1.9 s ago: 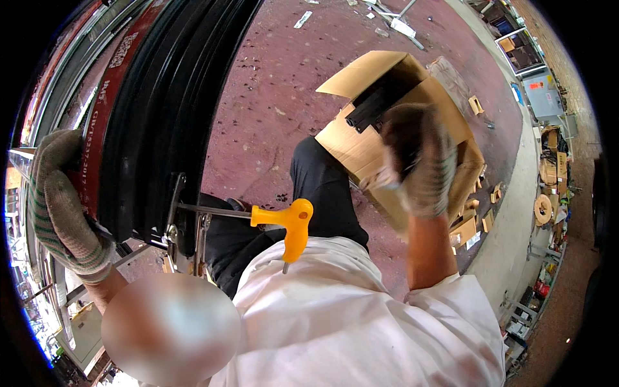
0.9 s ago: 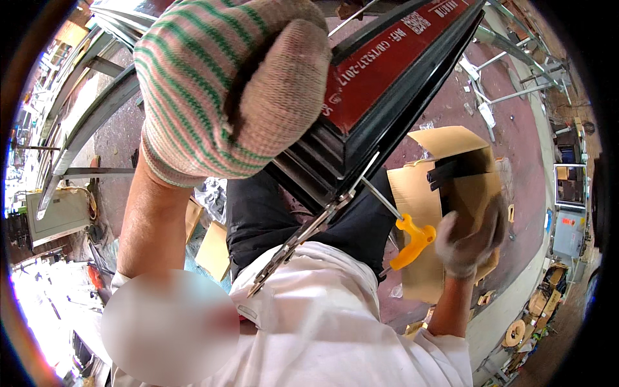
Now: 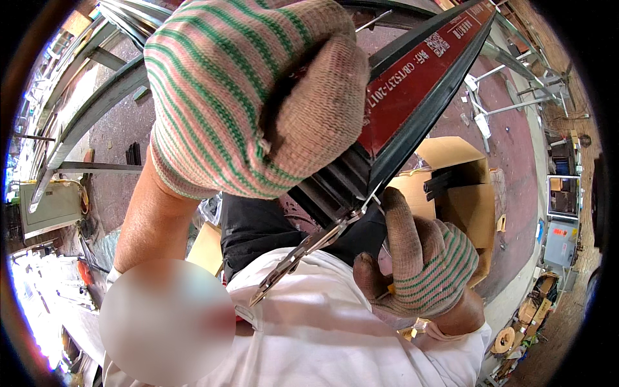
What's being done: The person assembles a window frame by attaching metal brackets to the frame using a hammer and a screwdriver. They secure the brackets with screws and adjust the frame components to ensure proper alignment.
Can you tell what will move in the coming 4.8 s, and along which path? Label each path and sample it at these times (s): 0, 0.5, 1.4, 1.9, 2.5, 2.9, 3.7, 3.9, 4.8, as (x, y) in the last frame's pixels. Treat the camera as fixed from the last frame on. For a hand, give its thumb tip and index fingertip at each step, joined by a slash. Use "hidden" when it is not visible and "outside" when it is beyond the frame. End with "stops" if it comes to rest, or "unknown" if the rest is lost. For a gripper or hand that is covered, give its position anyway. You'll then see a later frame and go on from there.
black window frame with red tape: (406, 97) (401, 91) (381, 100) (381, 106) (383, 104) (385, 99) (407, 108) (398, 100) (393, 108)
yellow T-handle hex key: (392, 286) (384, 213) (372, 220) (395, 247) (375, 223) (374, 219) (381, 213) (381, 218) (396, 229)
folding metal hinge bracket: (311, 244) (311, 244) (311, 244) (311, 244) (311, 244) (311, 244) (311, 244) (290, 259) (278, 281)
left hand: (359, 63)/(341, 45) (349, 57)/(327, 36) (330, 50)/(329, 34) (325, 48)/(326, 33) (326, 50)/(326, 31) (332, 46)/(323, 36) (354, 240)/(363, 38) (338, 218)/(387, 48) (344, 159)/(381, 47)
right hand: (382, 254)/(393, 191) (384, 253)/(391, 218) (378, 251)/(387, 222) (398, 277)/(398, 204) (434, 225)/(402, 265) (432, 206)/(410, 265) (451, 199)/(426, 266) (448, 208)/(416, 269) (451, 239)/(411, 264)

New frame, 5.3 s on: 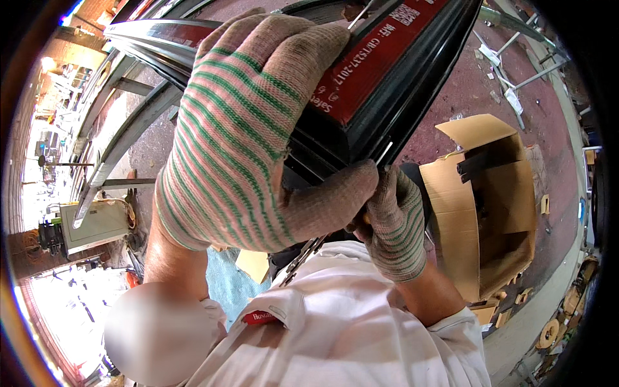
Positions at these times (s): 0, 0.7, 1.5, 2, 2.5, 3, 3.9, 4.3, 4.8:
black window frame with red tape: (372, 82) (396, 53) (366, 74) (331, 85) (314, 94) (339, 89) (345, 84) (344, 85) (340, 89)
yellow T-handle hex key: (401, 210) (377, 214) (377, 211) (369, 213) (378, 212) (372, 208) (391, 184) (388, 187) (368, 216)
folding metal hinge bracket: (309, 250) (326, 230) (326, 230) (326, 230) (326, 230) (326, 230) (329, 225) stops
left hand: (369, 184)/(377, 88) (354, 117)/(346, 45) (310, 64)/(328, 33) (219, 17)/(245, 19) (202, 25)/(241, 21) (211, 19)/(243, 18) (212, 31)/(238, 15) (200, 31)/(241, 16) (219, 11)/(252, 16)
right hand: (368, 169)/(349, 174) (383, 163)/(354, 148) (416, 168)/(352, 155) (413, 157)/(335, 171) (423, 154)/(342, 174) (397, 153)/(342, 159) (340, 172)/(334, 150) (343, 169)/(336, 149) (361, 178)/(341, 168)

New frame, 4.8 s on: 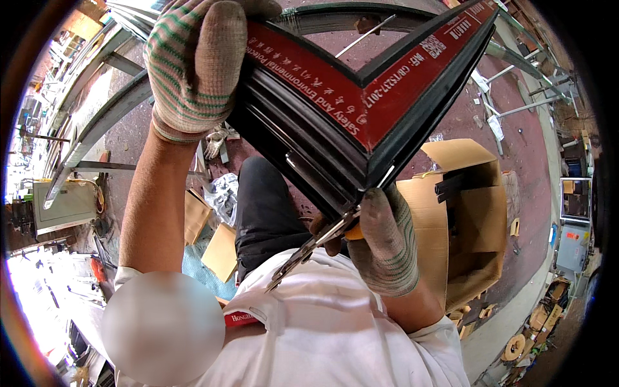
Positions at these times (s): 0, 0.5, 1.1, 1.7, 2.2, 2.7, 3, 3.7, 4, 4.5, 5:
black window frame with red tape: (358, 106) (364, 105) (353, 106) (350, 107) (350, 108) (348, 102) (358, 100) (355, 98) (348, 88) (347, 90) (345, 95)
yellow T-handle hex key: (355, 232) (369, 220) (363, 222) (363, 220) (367, 225) (360, 223) (351, 236) (352, 238) (349, 242) (358, 224) (365, 232)
left hand: outside/(278, 8) outside/(276, 6) (216, 18)/(256, 3) (231, 10)/(264, 8) (235, 11)/(260, 12) (230, 14)/(264, 7) (241, 6)/(270, 6) outside/(270, 9) (277, 27)/outside (278, 51)/outside (260, 42)/outside
right hand: (354, 195)/(332, 181) (402, 168)/(353, 165) (388, 164)/(340, 172) (386, 166)/(346, 162) (387, 162)/(344, 176) (376, 170)/(338, 176) (368, 197)/(336, 188) (394, 212)/(344, 184) (404, 212)/(346, 187) (416, 219)/(349, 190) (424, 220)/(354, 189)

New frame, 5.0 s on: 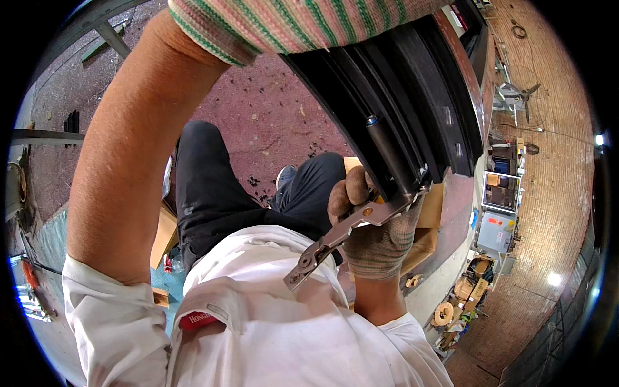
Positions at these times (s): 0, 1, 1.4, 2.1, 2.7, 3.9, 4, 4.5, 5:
black window frame with red tape: (430, 82) (435, 79) (436, 82) (449, 69) (443, 87) (440, 101) (442, 100) (417, 83) (432, 87)
yellow T-handle hex key: (382, 210) (389, 225) (374, 258) (454, 264) (474, 202) (437, 198) (429, 192) (440, 204) (452, 162)
folding metal hinge bracket: (348, 225) (342, 222) (341, 223) (387, 289) (463, 184) (417, 164) (416, 160) (416, 160) (390, 149)
right hand: (442, 200)/(380, 166) (362, 220)/(395, 180) (337, 231)/(384, 213) (333, 266)/(400, 240) (529, 178)/(487, 139) (423, 179)/(441, 156) (406, 181)/(440, 155) (372, 220)/(465, 149) (455, 133)/(448, 110)

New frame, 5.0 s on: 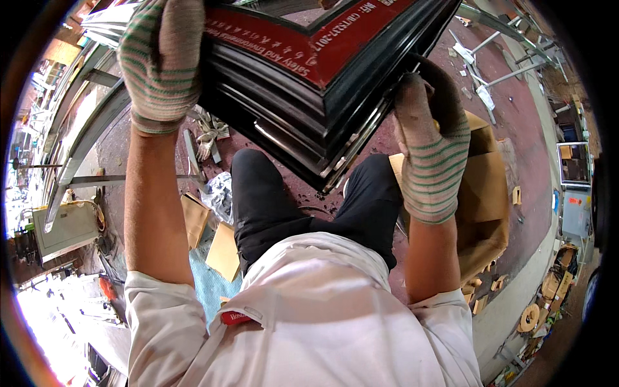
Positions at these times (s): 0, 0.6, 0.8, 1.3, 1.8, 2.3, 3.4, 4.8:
black window frame with red tape: (319, 58) (243, 148) (262, 132) (258, 142) (266, 147) (258, 149) (261, 143) (268, 135)
yellow T-handle hex key: (433, 124) (422, 127) (418, 128) (407, 131) (403, 139) (413, 137) (416, 136) (447, 144)
folding metal hinge bracket: (366, 134) (320, 208) (313, 216) (309, 232) (317, 238) (311, 239) (315, 238) (320, 234)
left hand: outside (99, 100)/(143, 71) (95, 214)/(83, 181) (255, 281)/(224, 277) (259, 282)/(229, 284) (259, 283)/(228, 286) (263, 282)/(237, 283) (271, 284)/(248, 278)
right hand: (407, 87)/(410, 66) (363, 178)/(371, 147) (355, 185)/(360, 158) (371, 172)/(376, 150) (374, 176)/(376, 152) (366, 175)/(374, 154) (366, 176)/(373, 150) (384, 172)/(385, 152)

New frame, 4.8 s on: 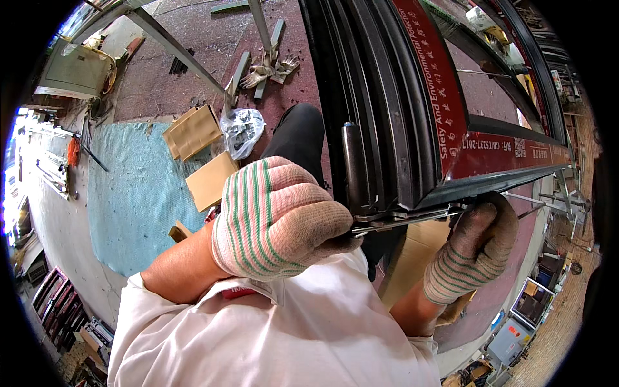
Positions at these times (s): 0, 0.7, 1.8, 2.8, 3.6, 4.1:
black window frame with red tape: (450, 126) (448, 127) (461, 122) (438, 158) outside (424, 2)
folding metal hinge bracket: (406, 219) (405, 215) (412, 218) (432, 214) (461, 221) (476, 242)
left hand: (343, 239)/(341, 222) (339, 229)/(337, 223) (349, 236)/(349, 225) (431, 70)/outside (502, 68)/(476, 62) (529, 125)/(518, 106)
right hand: (485, 205)/(485, 193) (480, 202)/(484, 192) (485, 203)/(488, 189) (496, 204)/(495, 189) (501, 215)/(506, 209) (501, 218)/(514, 222)

